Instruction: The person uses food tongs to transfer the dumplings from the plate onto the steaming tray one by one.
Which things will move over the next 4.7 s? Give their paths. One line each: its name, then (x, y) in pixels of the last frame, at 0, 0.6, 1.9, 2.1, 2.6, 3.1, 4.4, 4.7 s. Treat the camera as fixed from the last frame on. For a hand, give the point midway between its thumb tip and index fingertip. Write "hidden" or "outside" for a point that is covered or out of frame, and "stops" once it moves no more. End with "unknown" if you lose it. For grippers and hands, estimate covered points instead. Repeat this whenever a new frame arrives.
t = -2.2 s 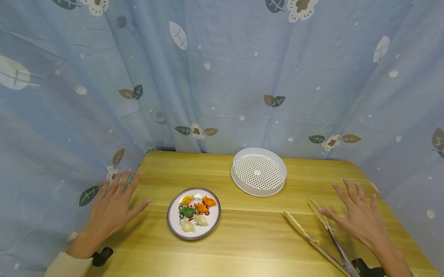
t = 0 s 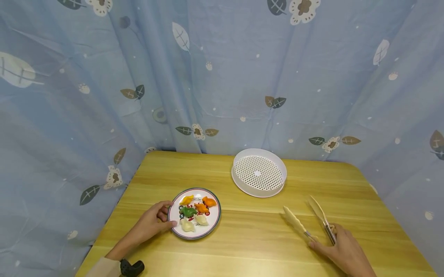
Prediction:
metal food tongs with cream tips: (321, 238) (318, 225) (291, 216) (286, 216) (274, 217) (263, 214) (242, 207) (242, 208)
right hand: (319, 235) (315, 222) (286, 216) (281, 216) (268, 216) (257, 215) (236, 209) (235, 209)

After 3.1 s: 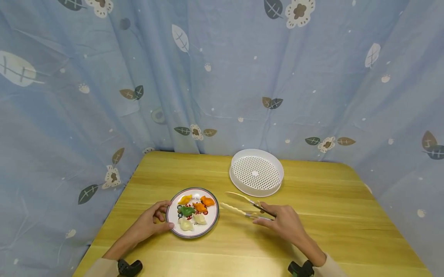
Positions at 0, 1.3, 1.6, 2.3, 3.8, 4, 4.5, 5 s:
metal food tongs with cream tips: (260, 212) (240, 206) (239, 206) (244, 201) (275, 173) (278, 172) stops
orange dumpling: (207, 201) (207, 201) (207, 200) (212, 192) (252, 160) (258, 158) (262, 159) (262, 160)
right hand: (254, 213) (234, 208) (233, 208) (240, 206) (273, 175) (276, 173) stops

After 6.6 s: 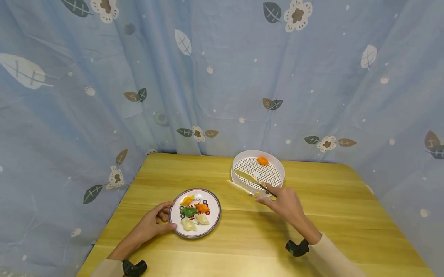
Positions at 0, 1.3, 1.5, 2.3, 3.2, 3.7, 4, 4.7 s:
metal food tongs with cream tips: (260, 191) (238, 214) (237, 213) (234, 208) (250, 193) (261, 182) (266, 178) (272, 172)
orange dumpling: (202, 208) (202, 208) (202, 208) (202, 201) (218, 179) (231, 167) (239, 162) (250, 158)
right hand: (258, 193) (233, 216) (232, 215) (233, 211) (248, 194) (260, 184) (264, 180) (272, 174)

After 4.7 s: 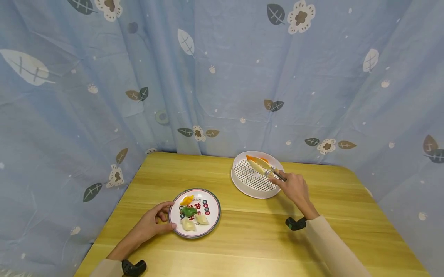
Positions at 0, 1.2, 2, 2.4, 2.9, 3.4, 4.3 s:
metal food tongs with cream tips: (273, 173) (273, 173) (269, 180) (256, 190) (246, 204) (240, 220) (237, 223)
right hand: (272, 175) (272, 174) (266, 182) (254, 192) (243, 208) (238, 221) (234, 227)

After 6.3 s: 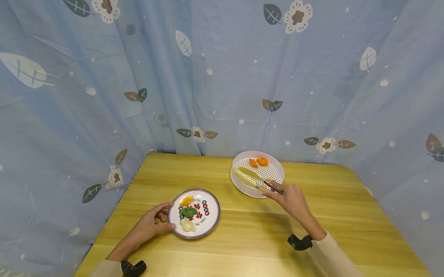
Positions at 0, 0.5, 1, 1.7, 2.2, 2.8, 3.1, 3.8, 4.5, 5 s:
metal food tongs with cream tips: (266, 187) (268, 177) (271, 174) (269, 172) (267, 172) (264, 173) (264, 174) (259, 179) (240, 194) (232, 206)
white dumpling: (239, 170) (244, 163) (250, 162) (250, 162) (247, 162) (245, 164) stops
right hand: (264, 188) (267, 179) (270, 176) (267, 174) (265, 175) (262, 175) (261, 175) (255, 180) (237, 196) (228, 208)

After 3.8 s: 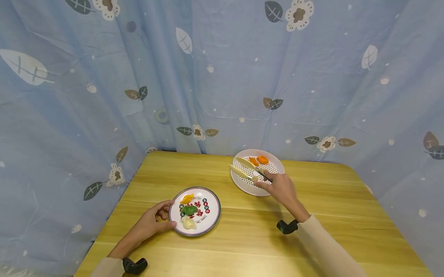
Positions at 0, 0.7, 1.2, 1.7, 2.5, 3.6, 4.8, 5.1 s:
metal food tongs with cream tips: (259, 177) (241, 192) (233, 204) (229, 208) (224, 214) (226, 210) (259, 185) (266, 182)
green dumpling: (189, 210) (189, 210) (189, 210) (189, 210) (189, 210) (192, 203) (228, 168) (238, 165)
right hand: (256, 178) (238, 194) (229, 206) (226, 210) (220, 215) (225, 211) (258, 187) (265, 184)

